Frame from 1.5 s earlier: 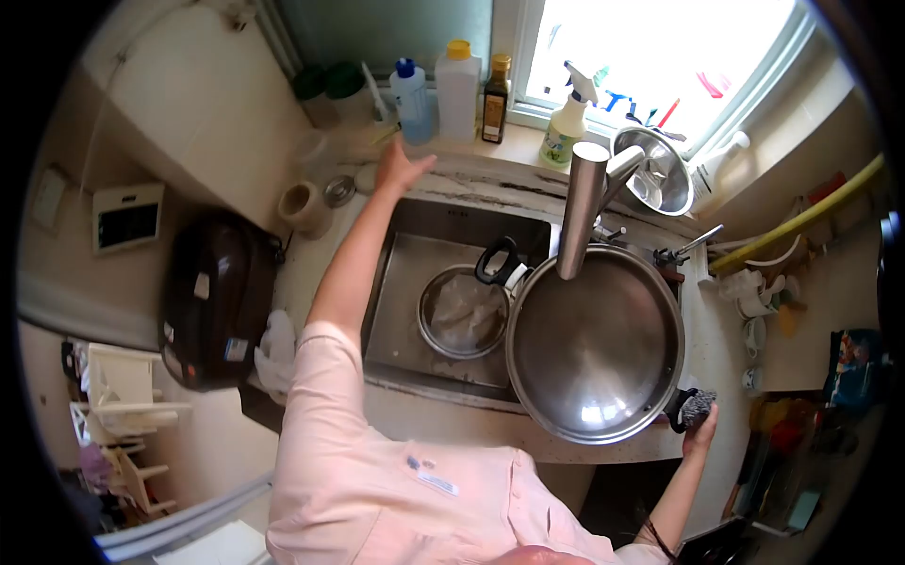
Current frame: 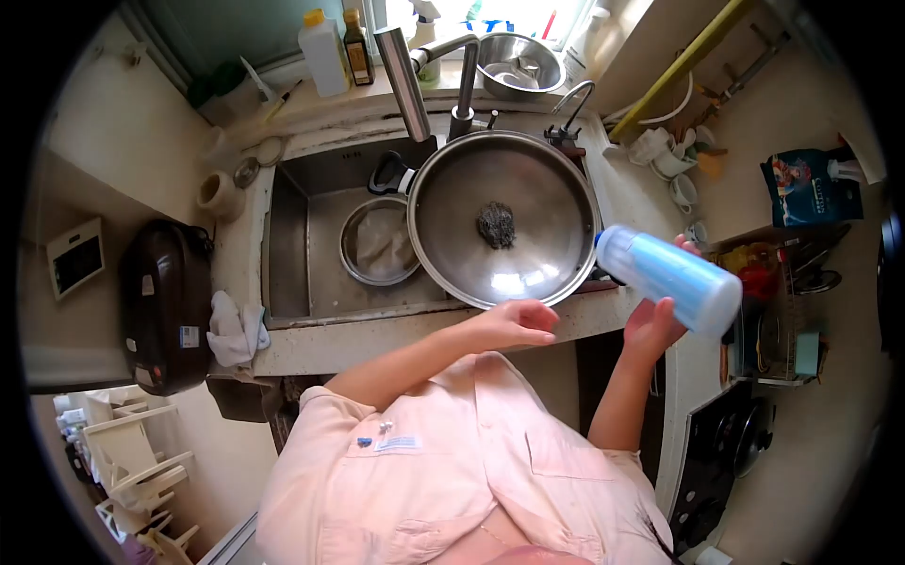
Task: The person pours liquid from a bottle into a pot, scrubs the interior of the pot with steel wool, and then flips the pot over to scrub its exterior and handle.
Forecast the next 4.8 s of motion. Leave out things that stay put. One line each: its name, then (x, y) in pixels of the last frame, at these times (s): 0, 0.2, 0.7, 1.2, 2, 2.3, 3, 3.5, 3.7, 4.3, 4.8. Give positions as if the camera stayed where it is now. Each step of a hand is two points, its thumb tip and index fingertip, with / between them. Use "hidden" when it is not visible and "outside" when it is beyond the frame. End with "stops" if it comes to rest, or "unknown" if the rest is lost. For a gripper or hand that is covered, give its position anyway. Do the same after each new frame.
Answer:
white and blue dish soap bottle: (667, 278) (638, 221) (630, 188) (653, 186) (633, 160) (605, 180) (661, 198) (628, 194) (601, 204) (384, 213) (274, 75)
left hand: (551, 341)/(554, 322) (488, 307)/(487, 292) (416, 285)/(412, 275) unknown
right hand: (670, 302)/(696, 255) (625, 227)/(661, 194) (617, 183)/(656, 160) (643, 178)/(684, 167) (633, 157)/(676, 140) (635, 165)/(649, 144) (656, 185)/(710, 177) (640, 181)/(679, 172) (630, 192)/(639, 190) (466, 240)/(436, 251) (521, 268)/(517, 265)

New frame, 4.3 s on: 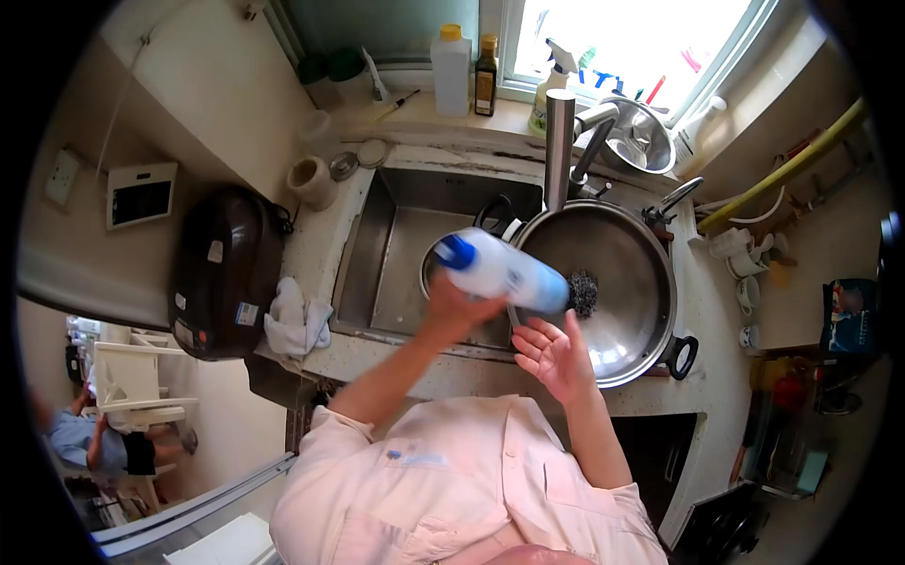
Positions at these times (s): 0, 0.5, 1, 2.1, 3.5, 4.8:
steel wool scrubber: (581, 292) (581, 292) (581, 288) (568, 321) (520, 276) hidden
white and blue dish soap bottle: (503, 273) (398, 78) (416, 76) stops
left hand: (504, 297)/(478, 248) (409, 77)/(384, 65) (417, 89)/(397, 76) (522, 309)/(516, 284) stops
right hand: (568, 315)/(535, 317) (602, 347)/(598, 342) (576, 294)/(589, 273) (570, 318)/(578, 302) (524, 271)/(527, 251) (559, 206)/(565, 203)

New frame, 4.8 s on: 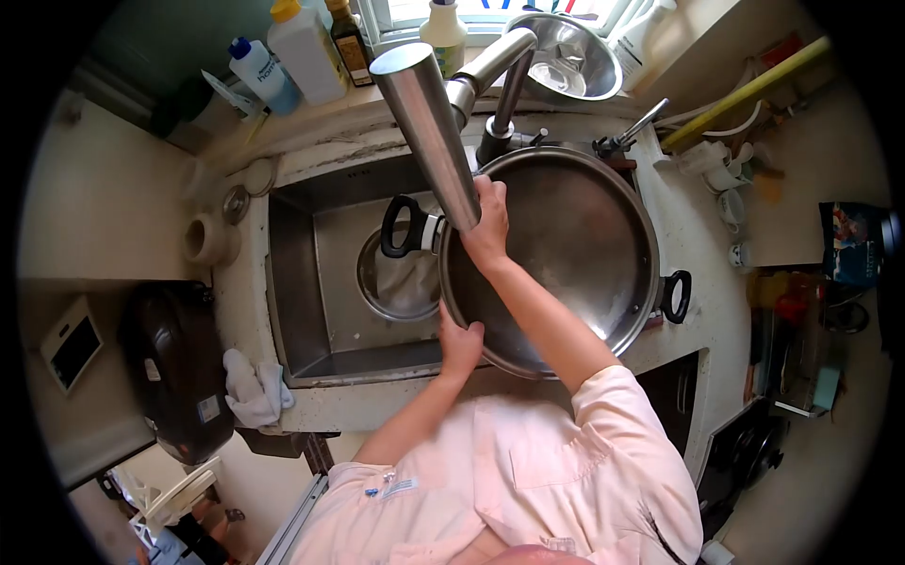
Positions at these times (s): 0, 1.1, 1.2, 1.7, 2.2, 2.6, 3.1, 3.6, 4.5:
large steel pot with black handles: (550, 263) (549, 260) (550, 259) (547, 262) (546, 261) (548, 264) (549, 265) (570, 268) (566, 266)
steel wool scrubber: hidden (448, 224) (449, 259) (456, 202) (455, 279) (495, 279) (542, 280) (577, 263) (560, 180)
left hand: (474, 319)/(454, 286) (417, 219)/(416, 213) (418, 221)/(415, 214) (418, 220)/(416, 213) (419, 218)/(419, 213) (420, 218)/(418, 212) (494, 307)/(485, 276) (578, 274)/(578, 255) (565, 190)/(553, 181)
right hand: (484, 176)/(491, 169) (457, 248)/(451, 237) (454, 265)/(447, 257) (472, 229)/(455, 215) (468, 302)/(451, 293) (468, 310)/(454, 299) (659, 295)/(685, 278) (689, 279)/(683, 289) (682, 294)/(675, 301)

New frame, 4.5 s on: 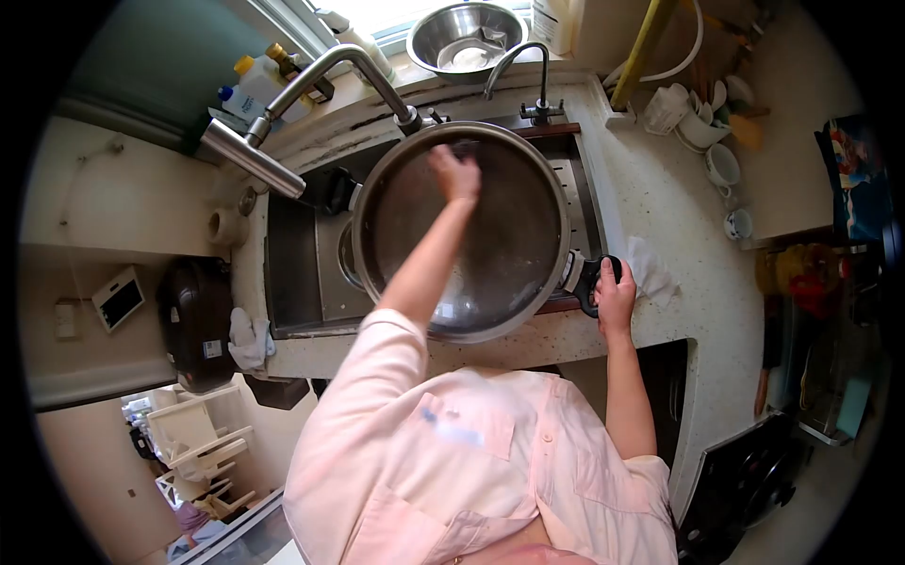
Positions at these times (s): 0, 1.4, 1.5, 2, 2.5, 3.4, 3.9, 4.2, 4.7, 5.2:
steel wool scrubber: (464, 151) (458, 251) (495, 297) (509, 272) (478, 309) (513, 182) (550, 236) (520, 151) (547, 188) (430, 133)
left hand: (471, 160)/(455, 154) (456, 253)/(461, 235) (483, 290)/(489, 272) (487, 275)/(500, 256) (462, 314)/(472, 301) (514, 183)/(503, 170) (557, 245)/(550, 231) (529, 154)/(514, 149) (554, 192)/(539, 186) (423, 124)/(421, 137)

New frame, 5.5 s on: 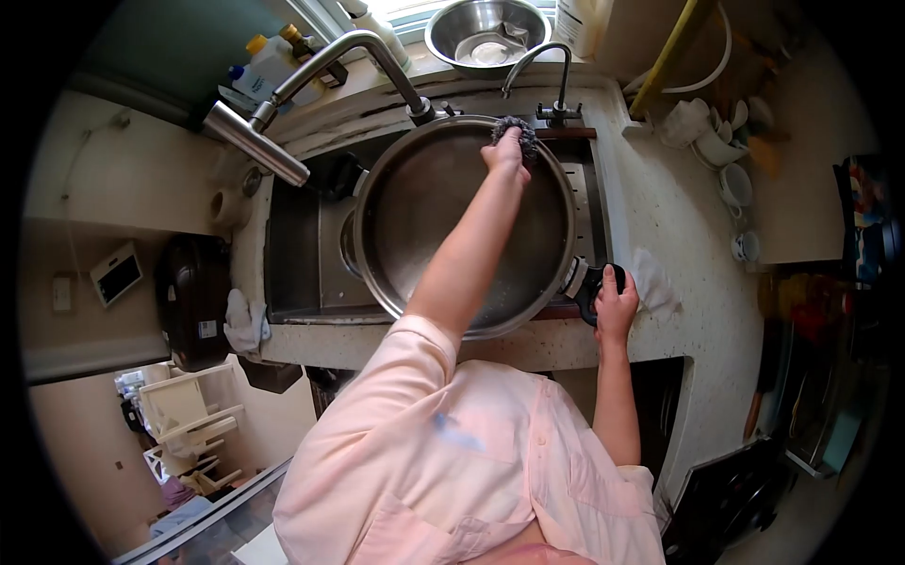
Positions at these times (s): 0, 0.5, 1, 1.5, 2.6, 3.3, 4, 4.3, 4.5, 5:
steel wool scrubber: (515, 138) (502, 134) (448, 125) (553, 186) (508, 312) (421, 320) (473, 329) (445, 329) (491, 330) (450, 332)
left hand: (506, 121)/(500, 132) (495, 119)/(489, 131) (452, 116)/(451, 126) (552, 171)/(539, 169) (509, 322)/(515, 303) (411, 325)/(424, 308) (456, 334)/(470, 318) (441, 334)/(455, 321) (471, 336)/(485, 323) (444, 336)/(458, 323)
right hand: (609, 265)/(606, 276) (609, 267)/(605, 279) (609, 268)/(605, 281) (609, 271)/(604, 286) (608, 276)/(601, 288) (608, 275)/(603, 283) (608, 275)/(603, 290) stops

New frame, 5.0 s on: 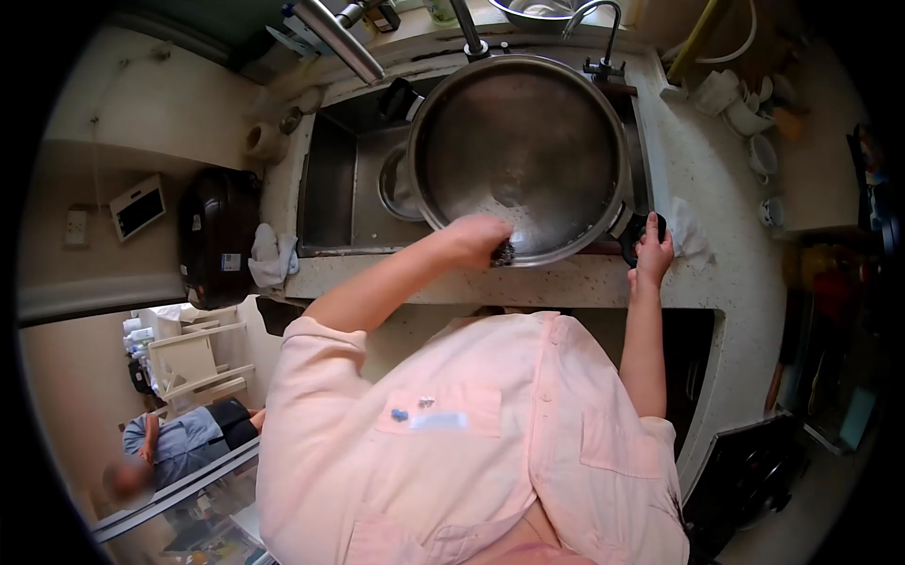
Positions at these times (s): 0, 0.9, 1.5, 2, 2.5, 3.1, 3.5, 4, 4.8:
steel wool scrubber: (501, 253) (439, 218) (556, 219) (538, 212) (495, 226) (571, 186) (451, 207) (482, 173) (544, 110)
left hand: (494, 256)/(509, 244) (430, 214)/(445, 207) (542, 218)/(563, 206) (525, 201)/(536, 192) (482, 217)/(497, 212) (546, 176)/(559, 173) (446, 198)/(457, 191) (463, 170)/(478, 145) (429, 161)/(429, 149)
right hand: (655, 212)/(650, 225) (653, 209)/(650, 218) (655, 207)/(650, 219) (654, 207)/(650, 217) (655, 208)/(650, 218) (654, 211)/(648, 218) (656, 207)/(647, 218) (654, 209)/(645, 219) (527, 143)/(523, 130)

